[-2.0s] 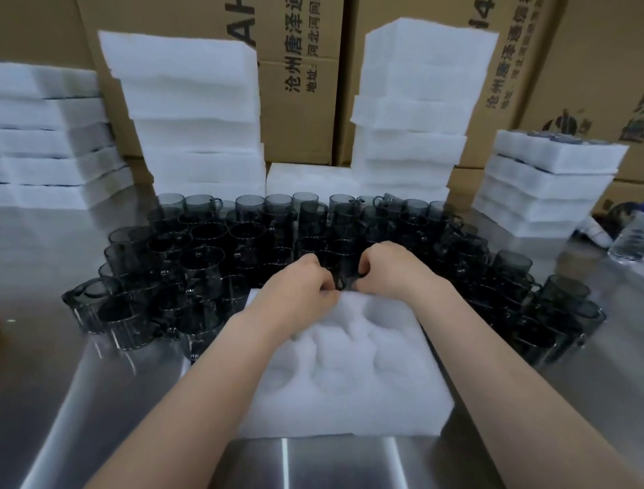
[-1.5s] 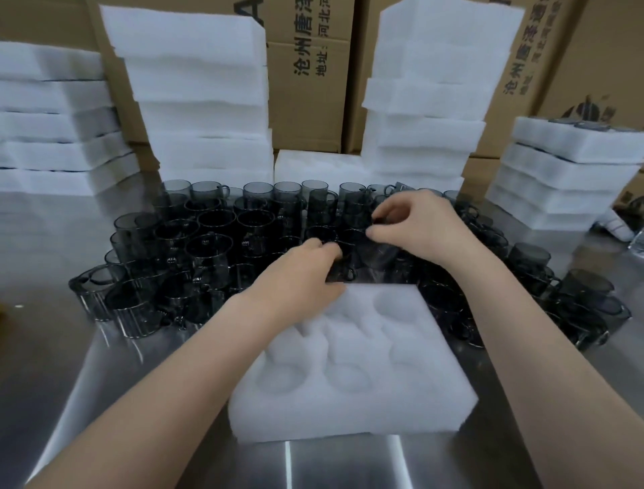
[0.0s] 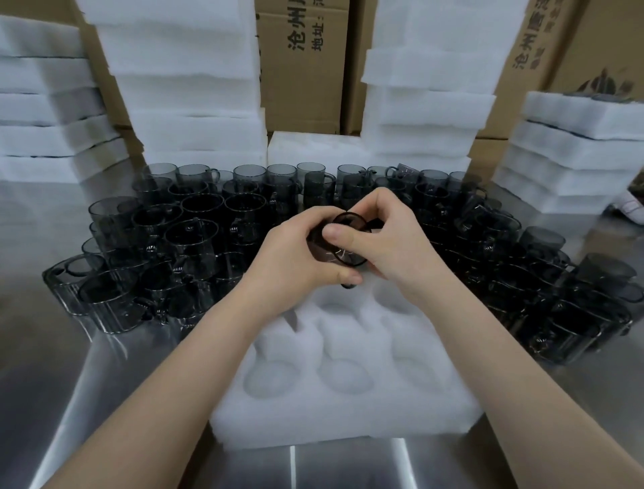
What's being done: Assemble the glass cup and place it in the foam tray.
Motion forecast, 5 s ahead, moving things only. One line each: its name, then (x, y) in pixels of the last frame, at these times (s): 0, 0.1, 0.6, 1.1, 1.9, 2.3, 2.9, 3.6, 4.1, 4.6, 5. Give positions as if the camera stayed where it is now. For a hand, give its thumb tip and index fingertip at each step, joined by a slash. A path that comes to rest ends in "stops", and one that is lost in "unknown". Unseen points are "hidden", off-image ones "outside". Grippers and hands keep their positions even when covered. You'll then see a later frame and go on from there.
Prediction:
smoky glass cup with handle: (339, 239) (342, 241) (329, 211) (333, 228) (335, 230) (343, 242) (340, 218) (342, 236) (345, 234) (358, 234) (347, 239)
left hand: (357, 284)/(351, 221) (363, 285)/(352, 222) (361, 240)/(330, 180) (346, 258)/(336, 199) (340, 259)/(337, 204) (360, 276)/(354, 220) (336, 241)/(333, 185) (361, 268)/(353, 198) (353, 267)/(350, 193) (350, 274)/(370, 185) (369, 274)/(350, 185)
right hand: (321, 232)/(352, 223) (332, 209)/(356, 224) (360, 201)/(321, 208) (335, 236)/(336, 201) (346, 229)/(333, 206) (354, 212)/(361, 227) (350, 226)/(344, 206) (363, 197)/(334, 198) (356, 198)/(324, 221) (359, 193)/(309, 213) (355, 202)/(329, 218)

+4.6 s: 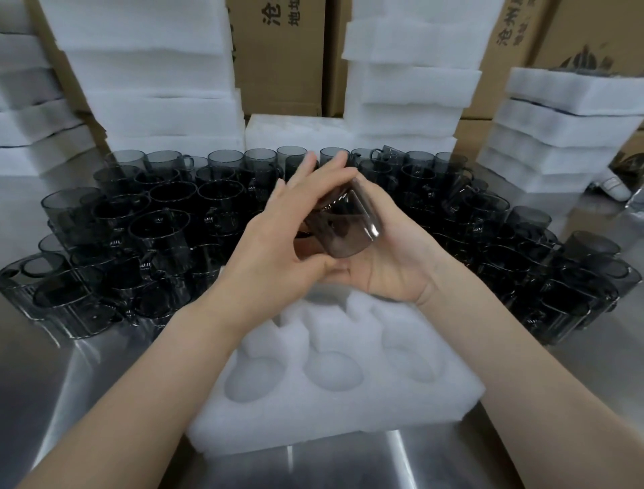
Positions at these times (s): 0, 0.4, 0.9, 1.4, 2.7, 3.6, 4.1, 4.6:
smoky glass cup with handle: (342, 219) (331, 225) (322, 220) (305, 204) (313, 206) (316, 208) (293, 240) (260, 273)
left hand: (335, 262)/(353, 165) (355, 261)/(332, 166) (280, 247)/(325, 179) (314, 210)/(310, 165) (341, 230)/(303, 179) (347, 235)/(310, 190) (270, 189)/(291, 190) (233, 183)/(260, 186)
right hand: (342, 175)/(289, 198) (337, 184)/(311, 203) (341, 181)/(349, 218) (352, 184)/(335, 207) (355, 176)/(337, 172) (321, 208)/(314, 177) (303, 244)/(278, 215) (240, 278)/(231, 236)

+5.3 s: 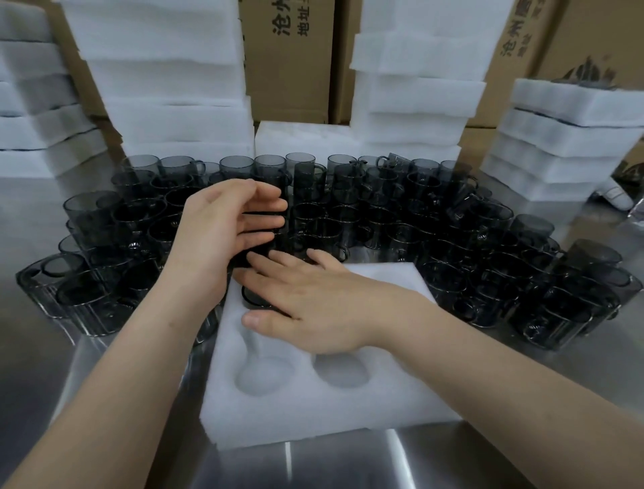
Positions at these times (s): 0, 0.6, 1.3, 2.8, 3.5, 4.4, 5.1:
smoky glass cup with handle: (262, 292) (277, 295) stops
smoky glass cup with handle: (324, 240) (322, 237) (355, 192) (321, 226) (318, 209) (320, 214) (318, 206)
left hand: (251, 184)/(279, 191) (311, 228)/(331, 237) (333, 250)/(328, 198) (348, 260)/(331, 206) (334, 243)/(317, 181) (337, 254)/(325, 197) (330, 231)/(317, 171)
right hand: (245, 311)/(236, 267) (338, 242)/(301, 214) (340, 209)/(339, 177) (319, 233)/(333, 208) (343, 193)/(317, 185) (340, 217)/(325, 192) (345, 190)/(349, 228)

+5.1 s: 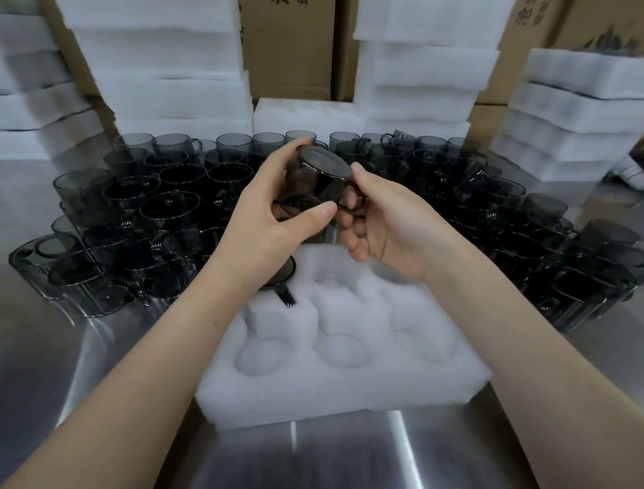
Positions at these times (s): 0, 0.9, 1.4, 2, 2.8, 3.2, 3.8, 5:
smoky glass cup with handle: (317, 179) (310, 184) (319, 187) (308, 177) (329, 194) (338, 189) (329, 204) (340, 183)
left hand: (331, 207)/(316, 143) (308, 175)/(315, 174) (341, 210)/(313, 154) (317, 191)/(292, 142) (352, 221)/(335, 158) (349, 230)/(332, 162) (359, 235)/(332, 148) (339, 218)/(324, 135)
right hand: (347, 165)/(351, 205) (353, 153)/(346, 190) (346, 168)/(359, 185) (331, 179)/(322, 147) (321, 178)/(319, 157) (366, 146)/(329, 143) (336, 166)/(308, 181) (358, 152)/(339, 172)

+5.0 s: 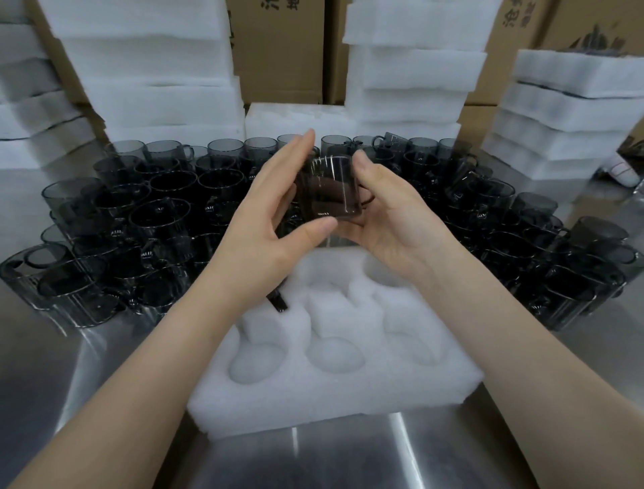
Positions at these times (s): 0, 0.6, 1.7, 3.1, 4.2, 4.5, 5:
smoky glass cup with handle: (330, 188) (329, 253) (322, 270) stops
smoky glass cup with handle: hidden hidden hidden (304, 188) (308, 198) (318, 210) (294, 185)
left hand: (329, 223)/(312, 140) (258, 196)/(287, 177) (259, 199)/(289, 184) (319, 225)/(299, 160) (334, 222)/(326, 178) (342, 242)/(320, 191) (313, 223)/(287, 172)
right hand: (346, 157)/(329, 176) (303, 254)/(304, 221) (290, 274)/(281, 243) (314, 189)/(310, 156) (305, 210)/(325, 185) (336, 157)/(339, 189) (320, 191)/(314, 155)

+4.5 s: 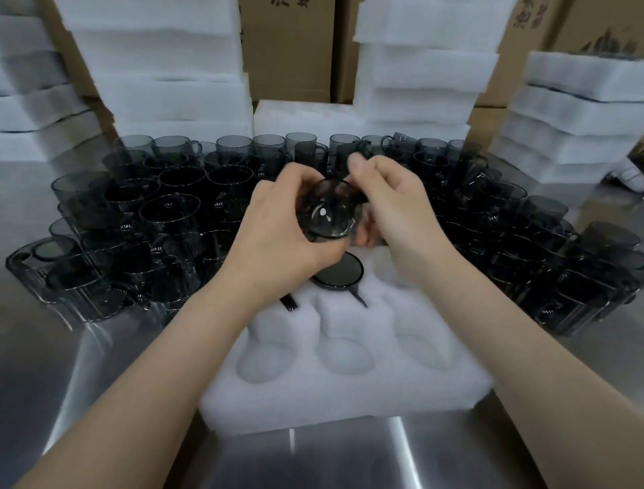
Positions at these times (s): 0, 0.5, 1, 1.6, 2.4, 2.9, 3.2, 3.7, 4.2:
smoky glass cup with handle: (329, 209) (306, 183) (330, 211) (327, 202) (334, 177) (316, 182) (324, 189) (327, 192) (316, 181)
left hand: (353, 242)/(332, 190) (324, 222)/(298, 170) (337, 249)/(337, 171) (339, 241)/(329, 178) (360, 195)/(341, 171) (323, 169)/(333, 185) (339, 193)/(326, 185) (361, 212)/(328, 162) (344, 199)/(305, 164)
right hand: (348, 155)/(351, 188) (332, 190)/(326, 153) (318, 185)/(353, 192) (327, 205)/(336, 189) (366, 159)/(373, 201) (348, 180)/(334, 172) (361, 155)/(358, 192) (350, 166)/(363, 189) (356, 171)/(351, 154)

